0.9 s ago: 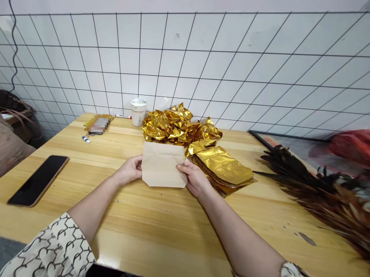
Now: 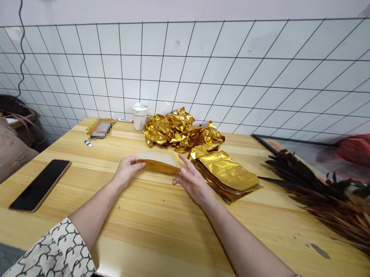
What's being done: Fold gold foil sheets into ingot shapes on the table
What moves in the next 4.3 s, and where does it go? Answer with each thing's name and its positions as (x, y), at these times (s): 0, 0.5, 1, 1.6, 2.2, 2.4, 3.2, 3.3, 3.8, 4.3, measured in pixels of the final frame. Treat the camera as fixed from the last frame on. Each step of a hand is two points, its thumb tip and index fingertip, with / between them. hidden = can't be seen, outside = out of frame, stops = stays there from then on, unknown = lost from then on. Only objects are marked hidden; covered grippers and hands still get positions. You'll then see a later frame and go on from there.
gold foil sheet with paper backing: (158, 162) (159, 168) (162, 172) (159, 170) (157, 173) (157, 173) (158, 170) (158, 170) (157, 172) (159, 174)
left hand: (149, 164)/(145, 163) (150, 169)/(145, 165) (166, 194)/(165, 175) (165, 201)/(165, 175) (160, 195)/(151, 170) (161, 193)/(150, 169) (165, 204)/(160, 173) (164, 202)/(159, 174) (148, 175)/(147, 175) (143, 171)/(149, 169)
right hand: (178, 167)/(176, 157) (173, 169)/(178, 172) (174, 172)/(173, 168) (150, 190)/(153, 170) (155, 186)/(161, 171) (156, 185)/(161, 170) (151, 187)/(155, 170) (153, 186)/(157, 170) (168, 176)/(163, 172) (174, 177)/(165, 169)

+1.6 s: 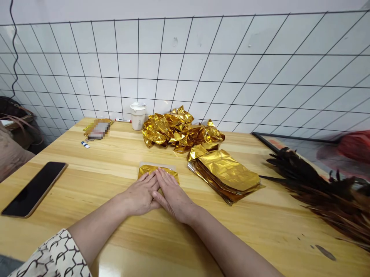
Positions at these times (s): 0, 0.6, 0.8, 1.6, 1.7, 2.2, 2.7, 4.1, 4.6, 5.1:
left hand: (164, 203)/(165, 177) (160, 198)/(150, 172) (160, 195)/(149, 170) (165, 207)/(159, 175) (164, 205)/(158, 175) (147, 176)/(145, 177) (141, 172)/(148, 171) (147, 184)/(151, 178) (156, 185)/(153, 180) (165, 196)/(159, 173)
right hand: (149, 192)/(152, 171) (154, 188)/(160, 172) (155, 187)/(161, 171) (150, 189)/(154, 171) (152, 188)/(156, 171) (167, 178)/(162, 173) (174, 178)/(164, 170) (140, 195)/(145, 173) (156, 189)/(160, 172) (157, 190)/(160, 172)

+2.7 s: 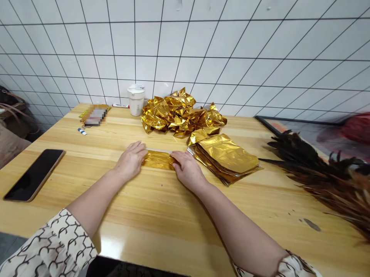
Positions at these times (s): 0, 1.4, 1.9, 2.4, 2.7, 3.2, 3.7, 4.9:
left hand: (142, 158)/(149, 156) (148, 169)/(151, 163) (156, 170)/(153, 165) (165, 179)/(160, 158) (157, 177)/(151, 156) (154, 177)/(152, 156) (150, 164)/(150, 157) (142, 160)/(146, 144)
right hand: (174, 163)/(165, 156) (141, 179)/(145, 158) (156, 173)/(161, 157) (158, 174)/(160, 157) (155, 173)/(160, 157) (145, 175)/(150, 158) (166, 162)/(163, 161) (172, 163)/(169, 148)

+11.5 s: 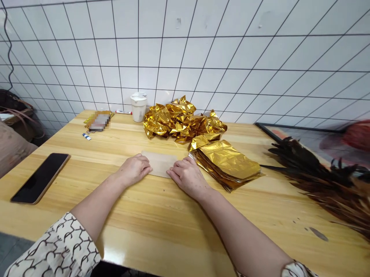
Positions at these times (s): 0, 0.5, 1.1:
gold foil sheet with paper backing: (160, 164) (159, 164) (155, 157)
left hand: (151, 168)/(148, 172) (144, 162)/(146, 165) (159, 169)/(162, 174)
right hand: (166, 168)/(170, 175) (173, 167)/(171, 170) (164, 164)/(158, 165)

